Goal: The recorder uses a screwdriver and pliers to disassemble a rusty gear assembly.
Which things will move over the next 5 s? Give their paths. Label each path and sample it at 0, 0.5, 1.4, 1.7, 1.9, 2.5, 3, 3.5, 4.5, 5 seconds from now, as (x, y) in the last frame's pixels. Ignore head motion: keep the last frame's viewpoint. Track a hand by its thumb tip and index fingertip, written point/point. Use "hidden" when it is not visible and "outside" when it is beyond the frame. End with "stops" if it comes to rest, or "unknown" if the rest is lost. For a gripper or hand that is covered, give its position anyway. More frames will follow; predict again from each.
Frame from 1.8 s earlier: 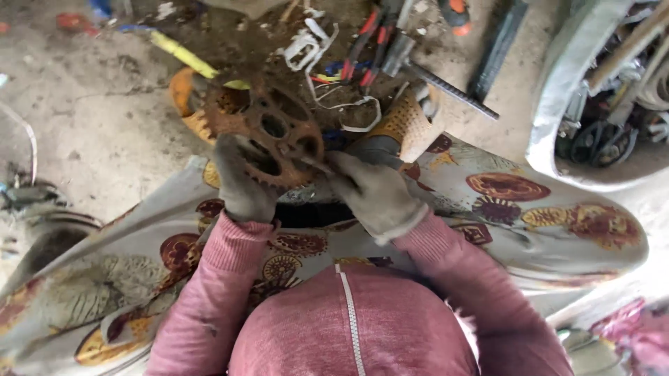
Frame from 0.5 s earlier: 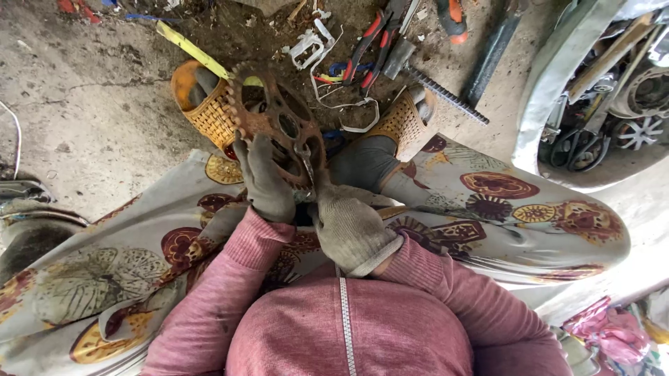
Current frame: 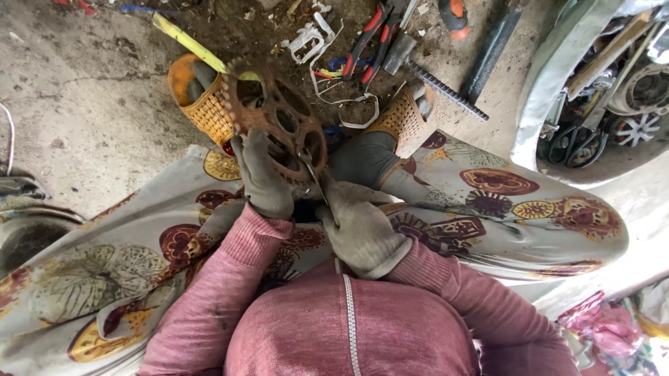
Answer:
rusty sprocket: (278, 119) (285, 121) (275, 121) (276, 125) (281, 122) (277, 121) (243, 96) (267, 104) (269, 65) (265, 78)
steel wrench: (318, 186) (316, 175) (300, 168) (303, 171) (305, 176) (305, 162) hidden hidden (302, 132) hidden
left hand: (259, 148)/(251, 130) (281, 155)/(281, 139) (266, 161)/(264, 141) (267, 143)/(260, 126) (260, 126)/(236, 110) (254, 139)/(261, 126) (178, 59)/(196, 38) (260, 125)/(252, 112) (288, 91)/(257, 55) (285, 123)/(225, 64)
right hand: (324, 215)/(325, 176) (321, 212)/(317, 183) (317, 252)/(318, 204) (321, 221)/(320, 180) (325, 232)/(325, 212) (313, 223)/(318, 178) (291, 194)/(303, 169) (291, 218)/(307, 187) (298, 180)/(309, 165) (288, 199)/(307, 180)

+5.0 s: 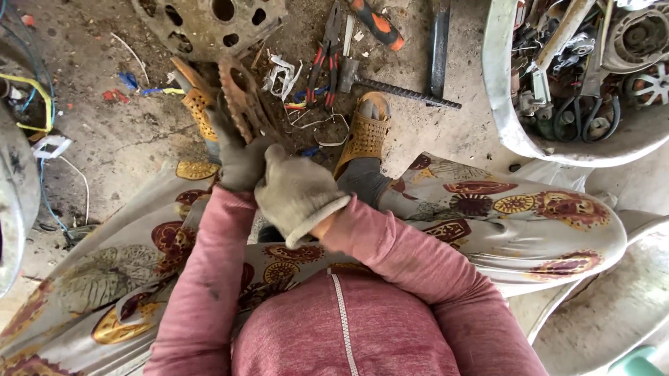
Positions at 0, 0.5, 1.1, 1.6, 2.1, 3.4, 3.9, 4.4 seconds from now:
hammer with rebar handle: (395, 90) (395, 90) (376, 82) (331, 174) (295, 196) (386, 81) (386, 45) (330, 156)
left hand: (270, 138)/(214, 97) (266, 133)/(218, 84) (269, 125)/(237, 92) (269, 133)/(237, 90) (269, 132)/(243, 90) (270, 133)/(237, 92) (267, 118)/(241, 86) (276, 126)/(246, 86)
right hand: (260, 185)/(278, 171) (259, 183)/(275, 159) (392, 100)/(396, 94) (347, 194)/(346, 190) (309, 205)/(305, 192) (395, 121)/(396, 124) (396, 111)/(388, 98) (360, 174)/(341, 166)

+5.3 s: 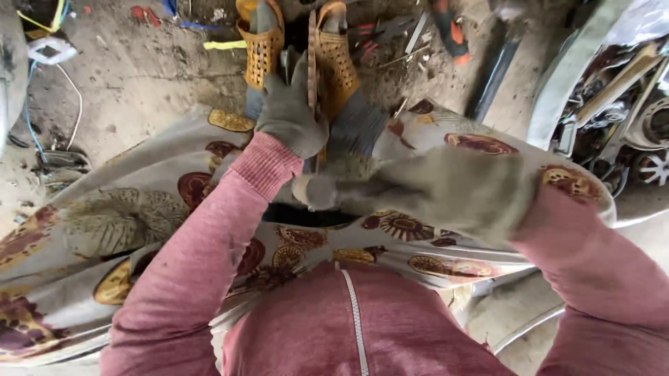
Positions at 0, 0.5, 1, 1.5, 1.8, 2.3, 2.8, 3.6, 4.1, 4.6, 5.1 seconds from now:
rusty sprocket: (313, 65) (314, 69) (318, 58) (307, 68) (305, 64) (312, 83) (308, 93) (307, 109) (350, 157) (325, 156) (357, 146)
steel wrench: (317, 167) (317, 167) (317, 167) (317, 167) (317, 167) (317, 167) (324, 164) (335, 158) (352, 149) (342, 230) (390, 125)
hammer with rebar handle: (350, 193) (359, 177) (355, 168) (353, 169) (389, 136) (473, 91) stops
left hand: (320, 124)/(297, 59) (314, 124)/(301, 62) (325, 114)/(305, 46) (323, 112)/(303, 47) (318, 109)/(313, 54) (327, 99)/(287, 49) (325, 121)/(290, 65) (280, 149)/(281, 132) (320, 148)/(336, 129) (235, 164)/(285, 91) (320, 193)/(317, 152)
right hand: (382, 199)/(377, 191) (369, 182)/(373, 190) (381, 181)/(391, 176) (408, 182)/(406, 181) (429, 139)/(429, 123) (376, 157)/(381, 143) (302, 179)/(320, 176) (345, 180)/(348, 179) (339, 75)/(355, 66) (329, 308)/(323, 311) (443, 86)/(413, 103)

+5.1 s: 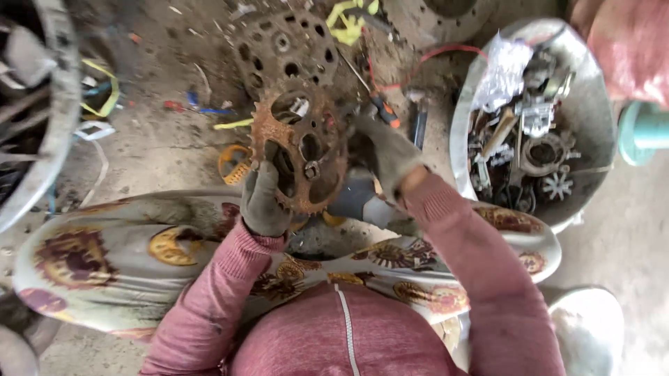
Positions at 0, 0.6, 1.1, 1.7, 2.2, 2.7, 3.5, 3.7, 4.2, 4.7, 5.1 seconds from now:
rusty sprocket: (301, 144) (279, 173) (251, 120) (285, 146) (241, 125) (299, 171) (296, 173) (294, 160) (289, 188) (244, 128) (302, 157)
steel wrench: (332, 151) (319, 154) (307, 157) (292, 125) (290, 159) (313, 165) (301, 156) (309, 140) (293, 171) (305, 163) (315, 139)
left hand: (280, 180)/(275, 150) (265, 163)/(276, 140) (212, 144)/(235, 122) (265, 168)/(265, 141) (211, 148)/(229, 125) (282, 179)/(294, 154) (282, 180)/(282, 165) (276, 174)/(281, 159) (281, 164)/(288, 152) (199, 146)/(223, 115) (278, 165)/(288, 131)
right hand: (361, 119)/(347, 138) (251, 98)/(246, 73) (322, 161)/(317, 150) (292, 76)/(287, 68) (321, 195)/(314, 168) (322, 63)/(316, 29) (285, 80)/(294, 52) (326, 91)/(328, 93) (258, 114)/(259, 94) (330, 187)/(327, 181) (321, 78)/(309, 99)

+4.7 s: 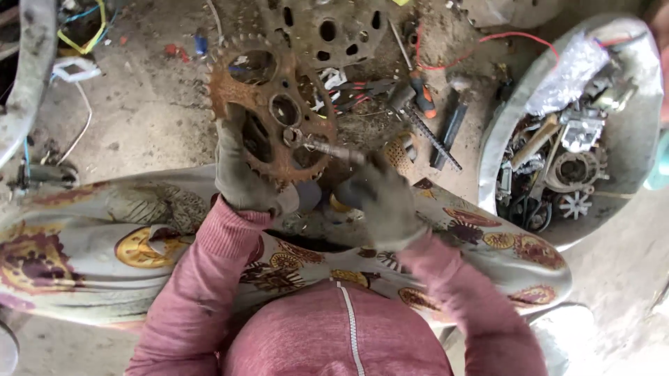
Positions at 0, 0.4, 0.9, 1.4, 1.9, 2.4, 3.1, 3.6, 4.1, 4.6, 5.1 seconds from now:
rusty sprocket: (275, 109) (337, 153) (324, 147) (315, 116) (292, 117) (323, 160) (318, 140) (314, 116) (313, 132) (323, 182) (310, 126)
steel wrench: (329, 149) (349, 127) (333, 118) (333, 136) (332, 153) (335, 140) (348, 148) (293, 168) (344, 132) (320, 98) (344, 135)
left hand: (222, 125)/(251, 86) (311, 161)/(324, 117) (302, 153)/(318, 139) (288, 151)/(309, 135) (260, 142)/(273, 112) (303, 157)/(315, 140) (275, 153)/(298, 108) (287, 148)/(312, 126) (259, 136)/(297, 85) (300, 150)/(323, 131) (263, 132)/(294, 106)
right hand: (354, 183)/(350, 174) (374, 60)/(350, 78) (349, 65)/(355, 55) (302, 147)/(295, 132) (351, 177)/(345, 175) (327, 85)/(325, 58) (374, 124)/(360, 136) (328, 203)/(295, 155) (368, 137)/(361, 130) (318, 143)/(313, 78) (358, 171)/(353, 168)

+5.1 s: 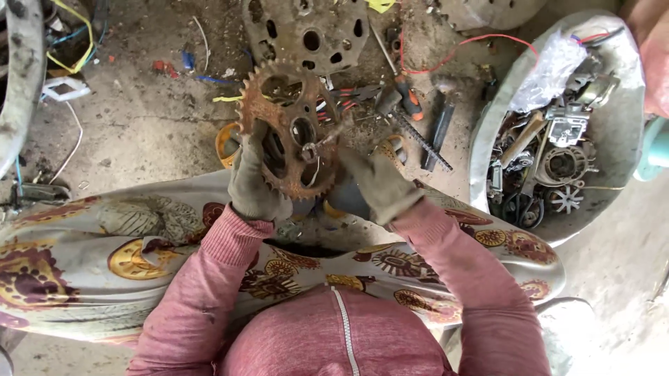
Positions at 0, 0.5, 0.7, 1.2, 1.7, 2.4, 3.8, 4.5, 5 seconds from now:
rusty sprocket: (293, 129) (320, 147) (305, 168) (285, 125) (322, 153) (295, 130) (293, 139) stops
steel wrench: (329, 137) (339, 140) (310, 97) (324, 156) (333, 125) (357, 80) (387, 34) stops
left hand: (245, 138)/(276, 110) (290, 162)/(309, 134) (289, 151)/(302, 129) (224, 127)/(260, 84) (287, 163)/(305, 138) (245, 136)/(280, 93) (278, 158)/(278, 136) (278, 154)/(283, 133) (282, 158)/(280, 134)
right hand: (346, 172)/(342, 169) (342, 97)/(343, 75) (303, 107)/(308, 81) (345, 175)/(343, 159) (345, 73)/(337, 68) (341, 168)/(338, 159) (307, 164)/(310, 159) (305, 173)/(307, 155) (306, 166)/(308, 163)

